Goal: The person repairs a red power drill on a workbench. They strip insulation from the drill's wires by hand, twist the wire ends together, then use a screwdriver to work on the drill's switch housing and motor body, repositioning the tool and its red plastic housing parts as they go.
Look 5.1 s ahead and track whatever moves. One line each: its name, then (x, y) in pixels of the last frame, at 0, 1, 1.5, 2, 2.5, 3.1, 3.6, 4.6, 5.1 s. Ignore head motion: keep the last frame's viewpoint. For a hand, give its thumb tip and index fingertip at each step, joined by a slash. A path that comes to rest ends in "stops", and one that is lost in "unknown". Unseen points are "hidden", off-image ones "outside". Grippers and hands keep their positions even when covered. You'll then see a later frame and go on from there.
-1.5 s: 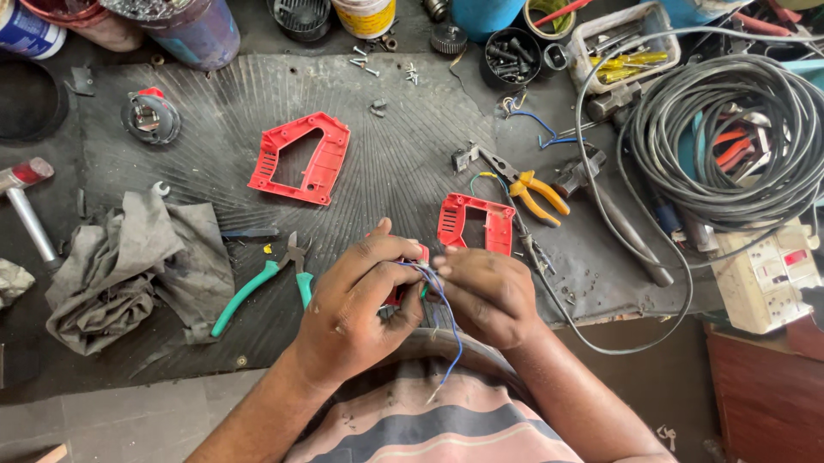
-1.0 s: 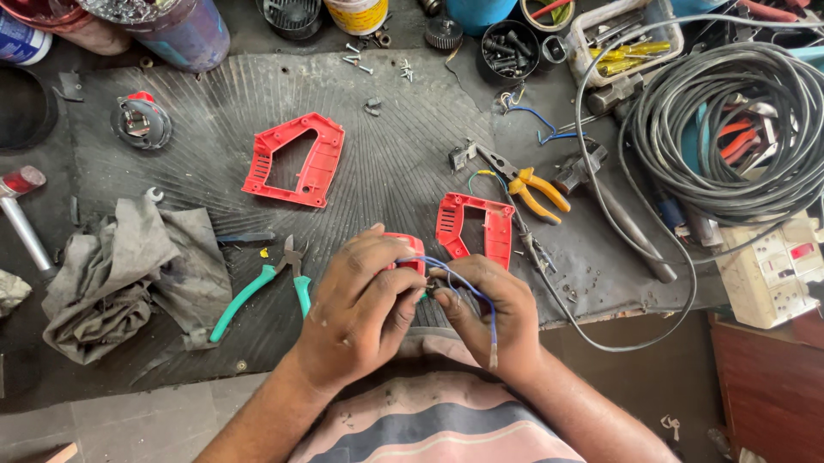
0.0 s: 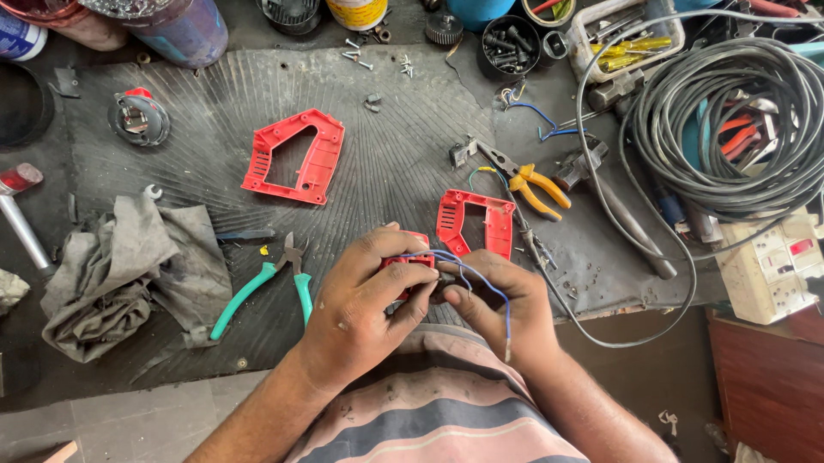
red drill motor body with metal gearbox and blue wires: (409, 261) (383, 262) (378, 263) (373, 264) (369, 257) (374, 259) (405, 289) (447, 271) (398, 305)
small dark carbon brush holder: (444, 278) (407, 155) (392, 105) (392, 98) hidden hidden (397, 101) stops
left hand: (431, 287)/(425, 275) (413, 305)/(401, 293) (420, 316)/(419, 303) (425, 318)/(422, 301) (414, 303)/(410, 290) (412, 305)/(407, 288) (326, 285)/(342, 214) (428, 381)/(357, 342) (399, 361)/(353, 281)
right hand: (449, 293)/(441, 267) (415, 154)/(423, 145) (375, 116)/(384, 96) (377, 110)/(378, 89) (373, 112)/(368, 103) (387, 114)/(385, 80) (420, 333)/(438, 273) (487, 261)/(431, 261) (424, 272)/(372, 342)

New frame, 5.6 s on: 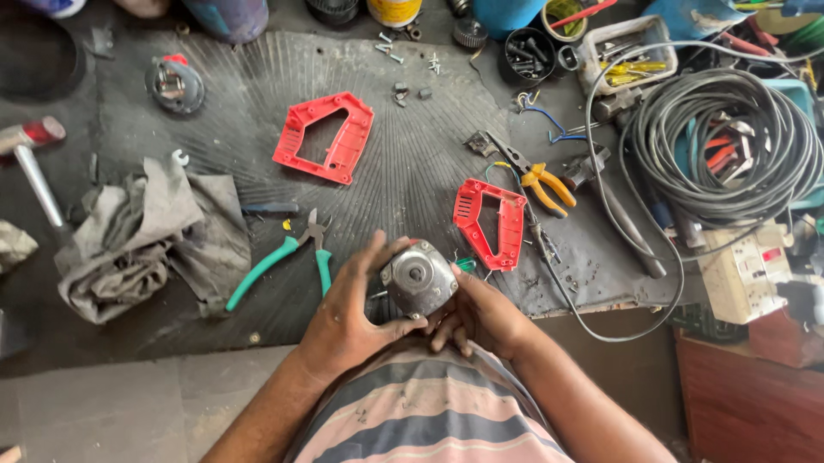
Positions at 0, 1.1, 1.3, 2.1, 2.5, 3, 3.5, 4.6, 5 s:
red drill motor body with metal gearbox and blue wires: (418, 278) (396, 262) (396, 264) (419, 256) (418, 254) (419, 250) (417, 244) stops
green-handled screwdriver: (462, 266) (498, 346) (497, 348) (507, 298) stops
left hand: (422, 327)/(378, 234) (396, 319)/(415, 285) (372, 330)/(413, 283) (483, 307)/(473, 242) (475, 288)/(474, 271) (475, 280)/(474, 269) (473, 276)/(475, 264) (490, 278)/(485, 273) (489, 276)/(487, 272)
right hand: (459, 266)/(429, 305) (499, 364)/(511, 354) (492, 357)/(506, 363) (517, 316)/(521, 304) (519, 312)/(522, 299) (517, 311)/(523, 300) (510, 309)/(517, 300) (511, 304)/(513, 280) (521, 312)/(519, 297)

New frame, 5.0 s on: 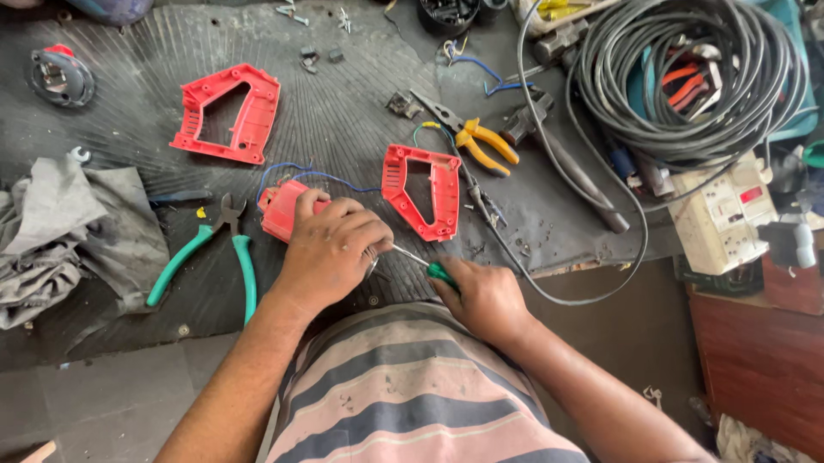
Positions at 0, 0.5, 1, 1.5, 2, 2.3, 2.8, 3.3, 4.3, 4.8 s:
red drill motor body with metal gearbox and blue wires: (304, 219) (303, 227) (303, 232) (309, 231) (306, 228) (304, 227) (296, 230) stops
left hand: (386, 248)/(382, 244) (390, 253)/(378, 246) (389, 269)/(379, 214) (381, 255)/(376, 203) (393, 260)/(389, 239) (392, 255)/(381, 247) (388, 257)/(388, 222) (383, 258)/(385, 208) (391, 262)/(385, 262) (397, 265)/(391, 253)

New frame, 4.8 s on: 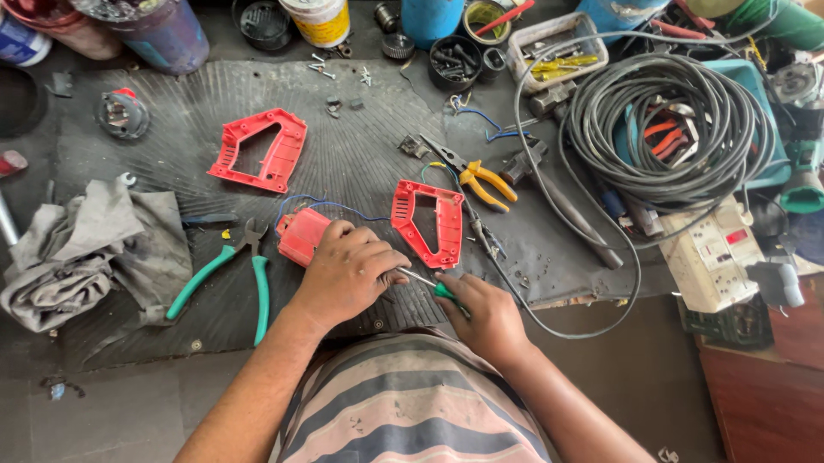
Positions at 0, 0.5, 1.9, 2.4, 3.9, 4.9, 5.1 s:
green-handled screwdriver: (439, 289) (438, 293) (440, 290) (438, 290) (437, 297) (448, 307) (433, 311)
left hand: (404, 279)/(399, 267) (401, 273)/(396, 272) (395, 273)/(392, 275) (394, 275)/(386, 271) (381, 272)/(377, 265) (362, 305)/(360, 257) (363, 300)/(364, 229)
right hand: (440, 303)/(442, 278) (436, 303)/(438, 280) (456, 288)/(449, 301) (444, 295)/(445, 298) (428, 296)/(442, 305) (444, 324)/(442, 285) (429, 327)/(431, 303)

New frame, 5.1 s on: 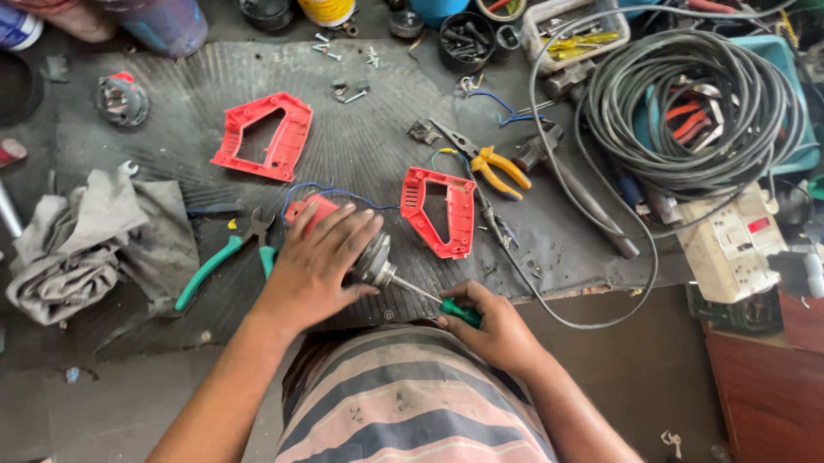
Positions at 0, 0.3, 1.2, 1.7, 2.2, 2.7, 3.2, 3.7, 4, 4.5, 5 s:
green-handled screwdriver: (445, 305) (443, 300) (438, 294) (436, 296) (432, 295) (431, 299) (433, 298) (432, 306) (434, 303) stops
left hand: (374, 294)/(376, 222) (385, 289)/(382, 223) (381, 286)/(379, 221) (380, 286)/(380, 220) (368, 286)/(383, 220) (369, 285)/(383, 222) (404, 295)/(401, 287) (397, 293)/(397, 291) (396, 291)/(400, 287) (394, 294)/(401, 286) (407, 299)/(405, 289)
right hand: (442, 321)/(444, 296) (441, 313)/(441, 290) (435, 309)/(432, 288) (437, 300)/(428, 298) (426, 306)/(418, 287) (428, 309)/(422, 286) (428, 307)/(436, 295) (442, 324)/(450, 310) (450, 313)/(456, 314) (441, 318)/(452, 308) (448, 312)/(450, 297)

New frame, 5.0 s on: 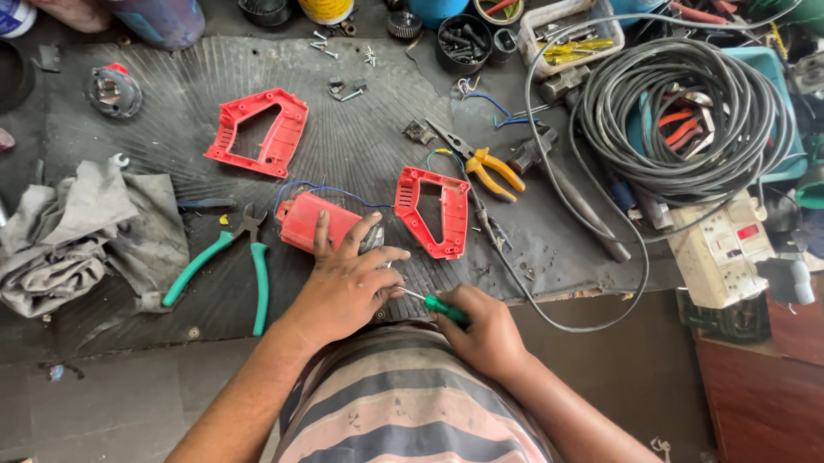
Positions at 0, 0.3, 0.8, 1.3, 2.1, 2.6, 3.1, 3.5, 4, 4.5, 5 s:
green-handled screwdriver: (430, 302) (427, 303) (427, 305) (427, 308) (432, 302) (430, 306) (430, 308) (430, 309) (427, 313) (452, 312) (479, 305)
long metal gearbox screw: hidden hidden hidden hidden hidden hidden hidden hidden hidden (391, 279) (362, 96)
left hand: (399, 297)/(396, 287) (393, 290)/(396, 288) (392, 293)/(396, 288) (403, 297)/(392, 296) (393, 288)/(399, 274) (399, 295)/(395, 289) (392, 289)/(392, 281) (394, 291)/(394, 287) (362, 291)/(372, 271) (373, 294)/(381, 286) (365, 111)/(356, 106)
right hand: (439, 311)/(441, 296) (440, 314)/(445, 312) (446, 325)/(445, 313) (445, 319)/(438, 322) (454, 323)/(445, 300) (445, 329)/(444, 315) (442, 324)/(451, 318) (441, 315)/(444, 317) (419, 327)/(432, 300) (444, 323)/(457, 305) (471, 314)/(475, 300)

